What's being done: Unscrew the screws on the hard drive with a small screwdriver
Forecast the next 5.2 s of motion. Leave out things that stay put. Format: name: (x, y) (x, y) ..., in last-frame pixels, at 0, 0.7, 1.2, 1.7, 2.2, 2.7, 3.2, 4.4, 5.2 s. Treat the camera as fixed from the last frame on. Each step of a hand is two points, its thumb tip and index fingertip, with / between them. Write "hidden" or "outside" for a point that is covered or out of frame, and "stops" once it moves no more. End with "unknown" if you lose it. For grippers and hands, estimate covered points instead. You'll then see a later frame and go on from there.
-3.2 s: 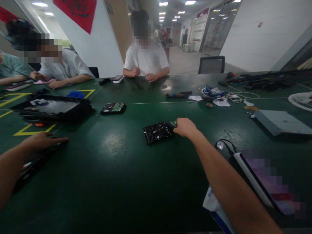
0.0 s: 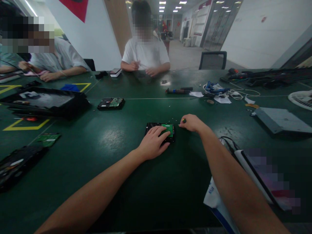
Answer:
right hand: (180, 125)/(182, 125) (178, 117)/(178, 117) (173, 121)/(172, 120) (174, 120)/(173, 120) (174, 121)/(172, 121) (172, 122)/(173, 122) (172, 122)/(171, 122) (184, 120)/(181, 119) (178, 123)/(177, 123)

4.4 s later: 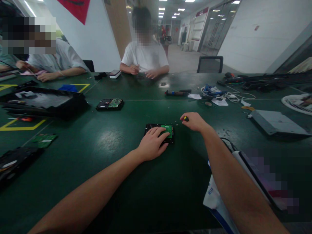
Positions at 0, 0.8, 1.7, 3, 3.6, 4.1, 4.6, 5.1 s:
small black and yellow screwdriver: (186, 119) (181, 121) (185, 120) (186, 118) (181, 121) (179, 123) (180, 123) (185, 119)
right hand: (183, 121)/(180, 120) (177, 124)/(176, 124) (181, 120)/(181, 120) (181, 118)/(181, 119) (177, 120)/(177, 121) (174, 122)/(174, 122) (176, 123)/(173, 124) (183, 120)/(180, 121)

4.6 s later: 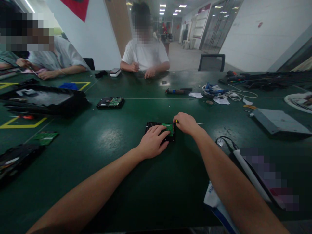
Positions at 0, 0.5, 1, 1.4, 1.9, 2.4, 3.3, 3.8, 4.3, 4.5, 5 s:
black hard drive: (160, 131) (161, 132) (161, 132) (160, 132) (161, 132) (162, 134) (164, 137) (164, 136) (162, 132) (157, 132) (168, 139)
loose green circuit board: (167, 130) (167, 130) (167, 130) (167, 130) (167, 130) (169, 133) (171, 136) (170, 135) (168, 129) (162, 126) (164, 131)
small black and yellow screwdriver: (181, 122) (186, 117) (185, 117) (179, 119) stops
left hand: (168, 142)/(171, 132) (168, 142)/(172, 132) (168, 142)/(171, 131) (167, 138)/(163, 125) (166, 140)/(163, 125) (166, 145)/(166, 127) (167, 148)/(168, 129) (167, 147)/(169, 130) (169, 140)/(162, 126) (169, 138)/(157, 127) (166, 150)/(163, 132)
right hand: (177, 122)/(174, 122) (184, 119)/(181, 119) (181, 118)/(179, 119) (176, 122)/(173, 122) (176, 123)/(173, 123) (177, 124)/(174, 125) (178, 125)/(175, 125) (178, 127)/(175, 126) (179, 124)/(176, 124) (180, 123)/(177, 123) (178, 125)/(175, 124)

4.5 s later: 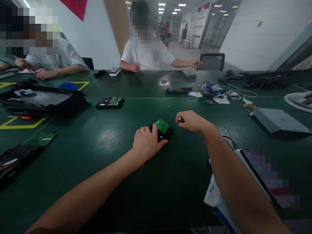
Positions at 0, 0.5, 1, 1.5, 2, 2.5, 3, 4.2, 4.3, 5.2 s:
black hard drive: (157, 133) (168, 140) (170, 139) stops
loose green circuit board: (162, 126) (165, 131) stops
small black and yellow screwdriver: (181, 120) (181, 121) (180, 121) (180, 120) (177, 121) (175, 123) (175, 123) (178, 121) (178, 120) (187, 116)
left hand: (170, 138)/(158, 127) (166, 150)/(163, 132) (167, 156)/(171, 133) (171, 150)/(168, 130) (164, 144)/(165, 131) (159, 133)/(163, 126) (161, 136)/(164, 129) (161, 135)/(163, 129) (161, 136)/(164, 128) (168, 145)/(165, 139)
right hand: (181, 123)/(177, 123) (178, 125)/(176, 124) (178, 125)/(176, 125) (178, 124)/(175, 123) (176, 126)/(173, 125) (174, 127)/(171, 127) (174, 127)/(171, 127) (175, 126)/(173, 126) (176, 124)/(173, 122) (184, 114)/(183, 113)

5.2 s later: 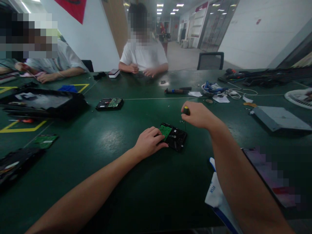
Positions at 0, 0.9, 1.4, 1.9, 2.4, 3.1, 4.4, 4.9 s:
small black and yellow screwdriver: (186, 116) (182, 112) (181, 114) (179, 113) (179, 113) (178, 113) (177, 115) (172, 116)
left hand: (168, 146)/(165, 139) (166, 144)/(166, 139) (166, 144)/(166, 139) (167, 144)/(167, 138) (166, 144)/(167, 139) (165, 137)/(165, 129) (167, 140)/(168, 128) (167, 139)/(165, 127)
right hand: (183, 114)/(182, 112) (180, 110)/(178, 108) (178, 112)/(178, 110) (175, 112)/(176, 110) (175, 113)/(176, 110) (170, 112)/(172, 113) (177, 115)/(172, 108) (172, 111)/(166, 108)

